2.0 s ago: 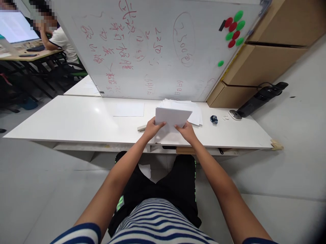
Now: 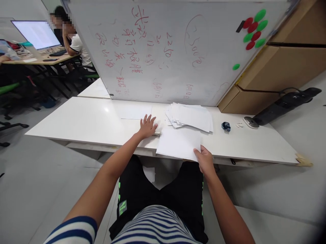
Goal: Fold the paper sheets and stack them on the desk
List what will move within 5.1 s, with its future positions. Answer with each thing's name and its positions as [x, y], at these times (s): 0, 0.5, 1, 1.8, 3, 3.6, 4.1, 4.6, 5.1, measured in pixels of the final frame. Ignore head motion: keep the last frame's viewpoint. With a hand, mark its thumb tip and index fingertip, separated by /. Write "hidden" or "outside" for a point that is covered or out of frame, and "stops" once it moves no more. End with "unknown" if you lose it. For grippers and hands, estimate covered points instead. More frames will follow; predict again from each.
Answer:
white paper sheets: [179, 144] [176, 144] [170, 143] [170, 143] [182, 147] [184, 147] [189, 138] [181, 138] [175, 141]
left hand: [156, 125]/[155, 118] [156, 124]/[156, 119] [157, 124]/[156, 119] [155, 126]/[156, 120] [156, 125]/[156, 121] [156, 125]/[157, 121] [162, 129]/[161, 122] [170, 139]/[170, 139] [161, 141]/[161, 139]
right hand: [194, 148]/[193, 144] [192, 149]/[191, 145] [183, 147]/[183, 143] [184, 147]/[183, 143] [197, 153]/[196, 149] [198, 155]/[199, 151] [203, 147]/[204, 144] [190, 142]/[189, 140] [187, 147]/[187, 143]

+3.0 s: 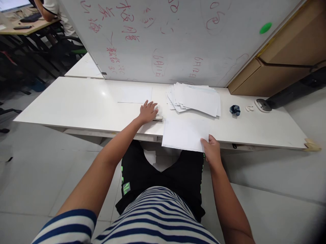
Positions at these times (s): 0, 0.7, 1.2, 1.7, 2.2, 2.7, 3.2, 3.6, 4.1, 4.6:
white paper sheets: [185, 133] [188, 133] [196, 124] [186, 123] [179, 127] [134, 94] stops
left hand: [157, 109]/[157, 104] [157, 110]/[157, 105] [165, 114]/[163, 106] [173, 125]/[173, 125] [163, 127]/[162, 125] [126, 111]/[120, 107] [126, 111]/[119, 107] [125, 110]/[119, 106] [131, 105]/[130, 102] [198, 112]/[196, 102]
right hand: [201, 139]/[200, 134] [202, 141]/[203, 137] [210, 134]/[211, 130] [195, 128]/[194, 126] [192, 133]/[191, 129] [147, 97]/[146, 95] [150, 94]/[159, 92] [196, 111]/[198, 104] [205, 108]/[203, 107] [206, 107]/[204, 110]

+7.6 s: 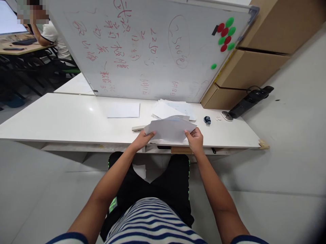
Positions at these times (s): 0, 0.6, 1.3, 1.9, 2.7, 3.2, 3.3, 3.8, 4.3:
white paper sheets: [171, 129] [165, 130] [158, 137] [161, 137] [173, 132] [167, 134] [167, 134] [159, 135] [157, 135]
left hand: [156, 132]/[157, 129] [154, 135]/[154, 134] [145, 142]/[148, 142] [146, 137]/[148, 139] [144, 123]/[145, 120] [143, 118]/[141, 116] [143, 118]/[141, 116] unknown
right hand: [185, 130]/[187, 127] [175, 135]/[177, 128] [177, 117]/[175, 116] [189, 118]/[183, 112] [182, 136]/[182, 135] [175, 134]/[176, 133] [176, 134]/[176, 133] [169, 135]/[169, 134] [166, 136]/[167, 135]

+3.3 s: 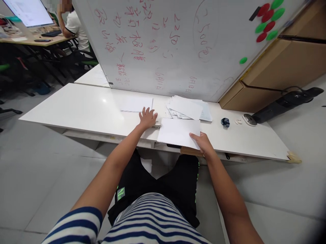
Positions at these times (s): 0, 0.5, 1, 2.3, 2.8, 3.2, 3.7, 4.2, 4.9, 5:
white paper sheets: [179, 133] [171, 132] [169, 132] [170, 132] [175, 135] [174, 134] [185, 142] [180, 128] [136, 106] [138, 105]
right hand: [189, 133]/[189, 132] [181, 133]/[181, 133] [178, 134]/[178, 133] [179, 135]/[179, 134] [183, 136]/[183, 135] [184, 136]/[184, 135] [195, 143]/[196, 142] [194, 133]/[197, 129] [149, 107]/[156, 106] [155, 104]/[161, 105]

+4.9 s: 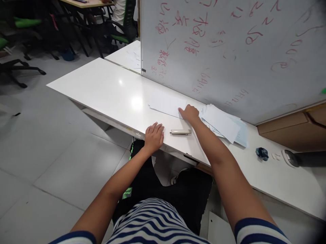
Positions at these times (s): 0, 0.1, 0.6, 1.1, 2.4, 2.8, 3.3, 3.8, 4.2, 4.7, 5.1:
white and pale blue paper sheets: hidden hidden [230, 127] [228, 128] [236, 131] [236, 131] [235, 131] [229, 130] [236, 140] [197, 156] [192, 154]
left hand: [163, 134]/[166, 127] [163, 133]/[166, 127] [162, 132]/[164, 127] [162, 132]/[164, 128] [162, 132]/[164, 128] [162, 132]/[164, 128] [162, 132]/[164, 127] [162, 132]/[164, 128] [182, 147]/[184, 143] [181, 162]/[180, 158] [176, 160]/[176, 155]
right hand: [180, 109]/[186, 109] [188, 108]/[194, 110] [218, 132]/[223, 127] [231, 132]/[226, 131] [223, 140]/[224, 133] [222, 140]/[224, 133] [223, 140]/[222, 134] [231, 138]/[226, 136] [233, 158]/[228, 148] [204, 174]/[200, 167] [218, 172]/[217, 163]

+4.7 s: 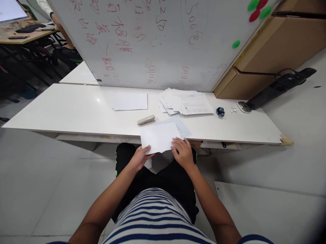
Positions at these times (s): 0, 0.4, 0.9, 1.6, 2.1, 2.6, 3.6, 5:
white and pale blue paper sheets: [163, 136] [160, 136] [161, 134] [173, 130] [170, 121] [182, 126] [165, 126] [176, 131]
left hand: [151, 145]/[152, 143] [147, 146]/[148, 142] [152, 142]/[148, 137] [157, 139]/[153, 132] [159, 124]/[158, 122] [147, 111]/[148, 111] [149, 113]/[148, 109] [149, 114]/[150, 111]
right hand: [173, 147]/[169, 143] [185, 141]/[184, 134] [184, 145]/[179, 139] [184, 140]/[184, 137] [179, 121]/[179, 119] [191, 130]/[192, 130] [174, 128]/[176, 127] [185, 133]/[186, 132]

